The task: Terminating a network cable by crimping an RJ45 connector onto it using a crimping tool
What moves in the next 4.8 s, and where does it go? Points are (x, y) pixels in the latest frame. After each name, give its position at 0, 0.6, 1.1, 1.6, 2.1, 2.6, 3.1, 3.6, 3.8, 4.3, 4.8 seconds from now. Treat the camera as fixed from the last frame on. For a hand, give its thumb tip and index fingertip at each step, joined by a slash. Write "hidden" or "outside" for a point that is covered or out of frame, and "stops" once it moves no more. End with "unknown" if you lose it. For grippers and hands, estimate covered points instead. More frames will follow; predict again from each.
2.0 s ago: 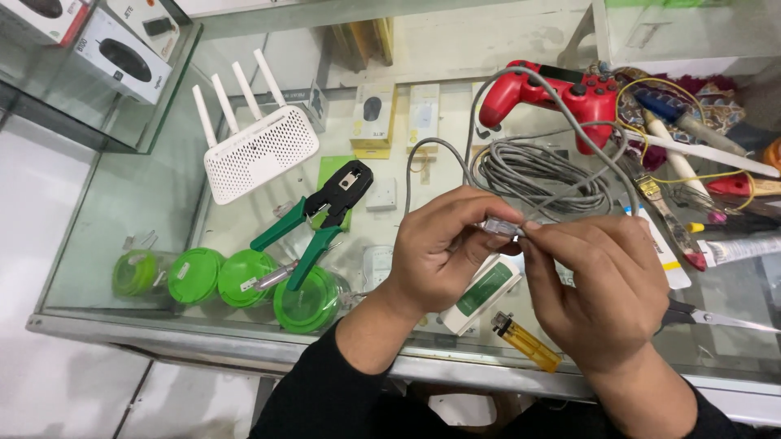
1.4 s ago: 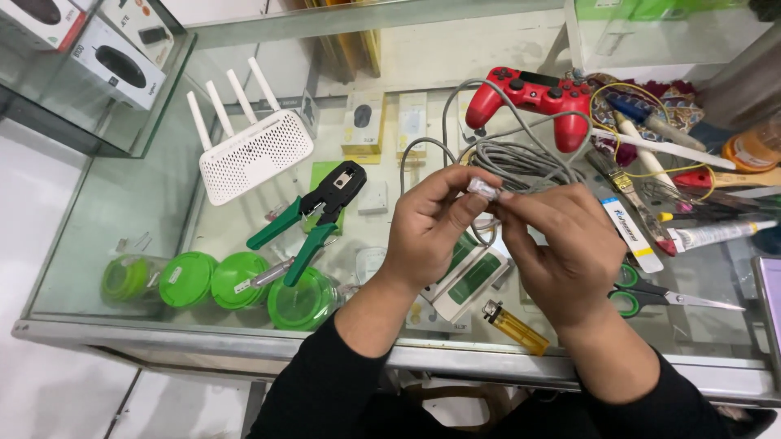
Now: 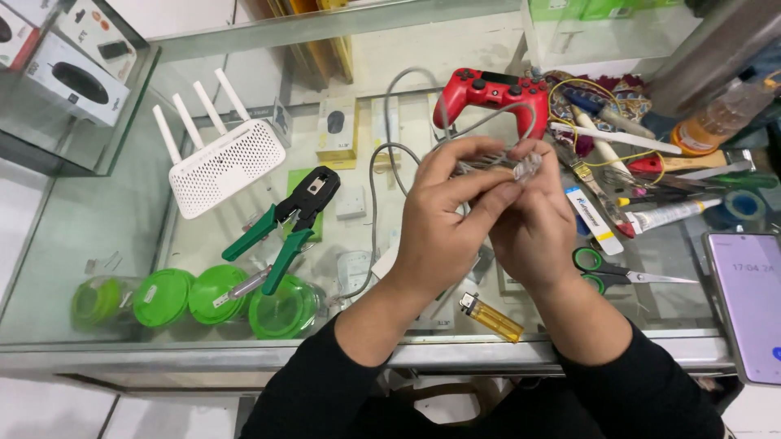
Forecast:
grey network cable: (478, 155) (472, 146) (468, 143) (464, 142) (471, 136) stops
clear RJ45 connector: (526, 168) (515, 187) (518, 190) (496, 184) (487, 180) (492, 180) (488, 180) (485, 176) stops
left hand: (516, 185)/(514, 176) (501, 201)/(496, 202) (508, 215)/(507, 246) (484, 198)/(478, 220) (478, 196)/(475, 189) (485, 197)/(483, 195) (481, 197)/(479, 194) (478, 192)/(472, 208) (478, 192)/(475, 200) (477, 193)/(477, 197) (476, 193)/(473, 207)
right hand: (509, 193)/(521, 160) (535, 190)/(525, 167) (538, 187)/(525, 173) (508, 195)/(500, 172) (494, 190)/(484, 164) (497, 190)/(485, 165) (493, 192)/(481, 169) (490, 186)/(477, 164) stops

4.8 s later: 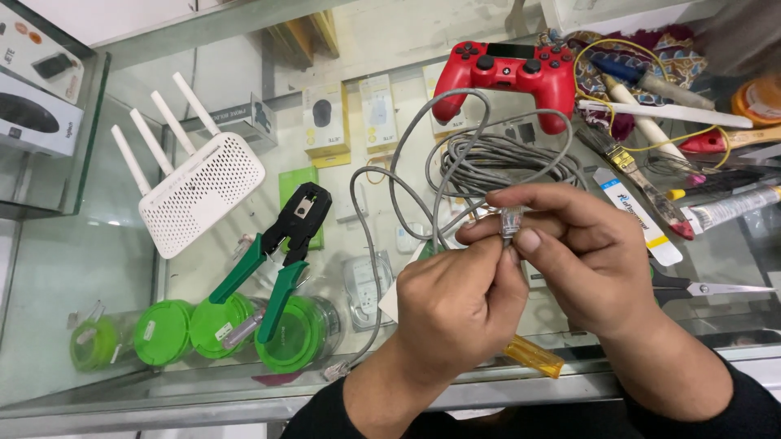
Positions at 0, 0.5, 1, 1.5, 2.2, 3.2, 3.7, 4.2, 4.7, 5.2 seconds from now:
left hand: (505, 252)/(501, 264) (511, 255)/(505, 262) (506, 252)/(502, 258) (504, 251)/(500, 269) (505, 254)/(495, 276) (505, 253)/(497, 271) (505, 250)/(498, 272) (506, 251)/(500, 266) (498, 240)/(494, 228) (487, 237)/(484, 218)
right hand: (521, 236)/(498, 201) (527, 241)/(503, 208) (523, 237)/(498, 201) (521, 236)/(497, 201) (521, 239)/(496, 204) (522, 239)/(498, 204) (521, 238)/(496, 200) (521, 236)/(498, 203) (512, 230)/(501, 187) (512, 223)/(505, 195)

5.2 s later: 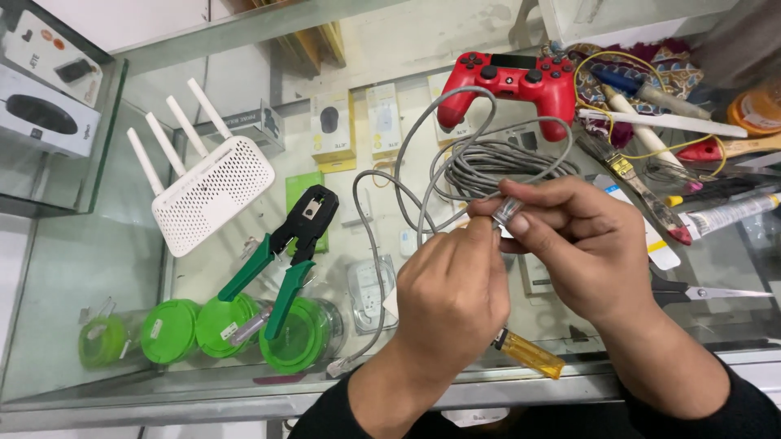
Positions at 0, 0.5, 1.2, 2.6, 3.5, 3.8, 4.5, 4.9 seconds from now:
grey network cable: (500, 168) (499, 169) (503, 166) (503, 174) (506, 173) (501, 172) (513, 227) (487, 207)
clear RJ45 connector: (505, 211) (517, 220) (520, 220) (517, 203) (501, 204) (494, 199) (483, 193) (479, 164)
left hand: (489, 234)/(487, 216) (503, 245)/(496, 228) (511, 245)/(499, 235) (485, 226)/(495, 216) (477, 221)/(488, 216) (474, 216)/(482, 214) (483, 226)/(491, 211) (457, 251)/(452, 202)
right hand: (514, 222)/(507, 196) (521, 243)/(512, 191) (529, 239)/(536, 211) (537, 198)/(526, 178) (516, 207)/(507, 185) (521, 208)/(504, 180) (540, 223)/(499, 200) (486, 233)/(489, 225)

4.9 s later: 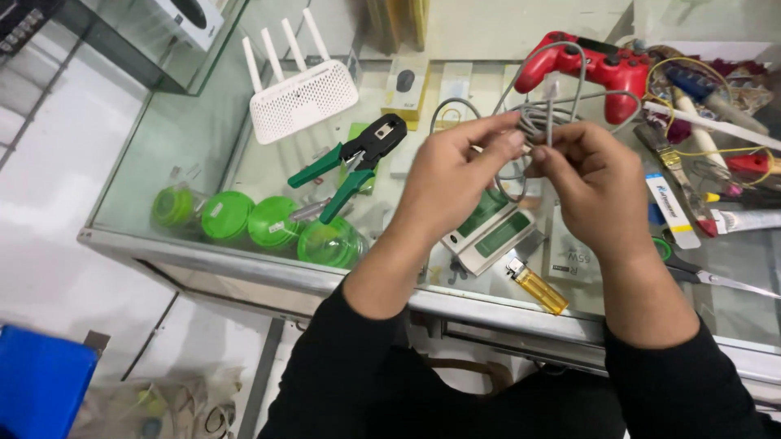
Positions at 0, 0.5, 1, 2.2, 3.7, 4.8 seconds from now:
green-handled crimping tool: (359, 159) (356, 156) (348, 113) (487, 87) (485, 139) (484, 165)
grey network cable: (549, 122) (534, 133) (554, 129) (550, 117) (569, 111) (589, 112)
clear RJ45 connector: (552, 89) (567, 78) (599, 67) (623, 80) (613, 102) (567, 132)
left hand: (518, 139)/(520, 115) (368, 207)/(318, 141) (342, 155)/(309, 111) (466, 92)/(485, 78) (461, 184)/(502, 65) (460, 187)/(512, 100)
right hand: (540, 151)/(544, 146) (567, 131)/(571, 140) (604, 112)/(589, 110) (624, 116)/(608, 125) (620, 128)/(610, 125) (590, 140)/(574, 155)

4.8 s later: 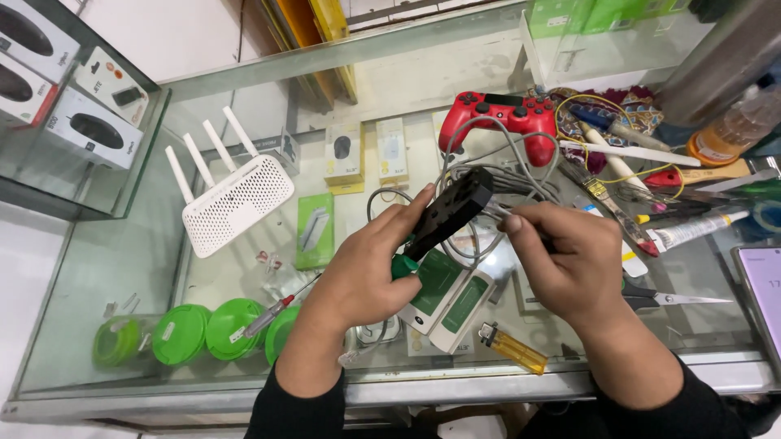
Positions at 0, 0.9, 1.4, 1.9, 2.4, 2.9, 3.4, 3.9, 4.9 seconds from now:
green-handled crimping tool: (427, 238) (433, 244) (441, 247) (450, 243) (448, 236) (444, 233) (446, 239) (446, 244) (442, 269)
clear RJ45 connector: (492, 211) (488, 210) (493, 205) (497, 210) (493, 199) (486, 202) (494, 201) (490, 205) (504, 223)
left hand: (405, 280)/(432, 186) (418, 289)/(449, 190) (424, 297)/(452, 185) (429, 301)/(464, 196) (427, 294)/(455, 189) (427, 289)/(449, 181) (421, 295)/(456, 192) (420, 296)/(456, 199) (410, 327)/(453, 212)
right hand: (515, 216)/(505, 231) (514, 221)/(512, 248) (509, 213)/(494, 217) (518, 217)/(512, 227) (502, 213)/(533, 183) (501, 211)/(505, 206) (501, 209)/(507, 208) (497, 208)/(500, 206) (502, 229)/(526, 234)

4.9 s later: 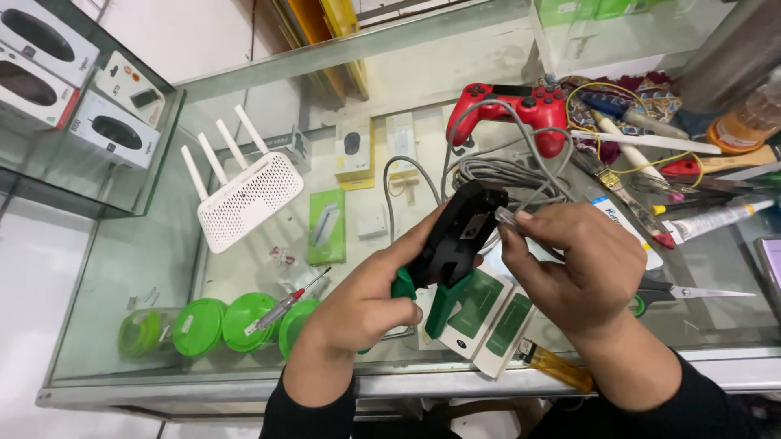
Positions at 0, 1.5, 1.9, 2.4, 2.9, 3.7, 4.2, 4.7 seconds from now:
green-handled crimping tool: (442, 262) (448, 241) (455, 253) (446, 245) (437, 251) (445, 244) (441, 246) (441, 250)
grey network cable: (506, 179) (518, 182) (515, 185) (495, 174) (478, 180) (506, 191) stops
clear RJ45 connector: (504, 216) (482, 198) (490, 201) (500, 204) (498, 212) hidden hidden hidden
left hand: (411, 319)/(453, 205) (416, 300)/(444, 210) (433, 312)/(465, 219) (447, 294)/(418, 213) (421, 287)/(389, 206) (445, 292)/(431, 292) (442, 288)/(427, 295) (438, 304)/(429, 287)
right hand: (503, 221)/(526, 226) (507, 215)/(506, 220) (509, 216)/(506, 221) (528, 217)/(515, 213) (523, 221)/(507, 218) (506, 214)/(500, 226) (502, 214)/(496, 226) (498, 215)/(494, 226)

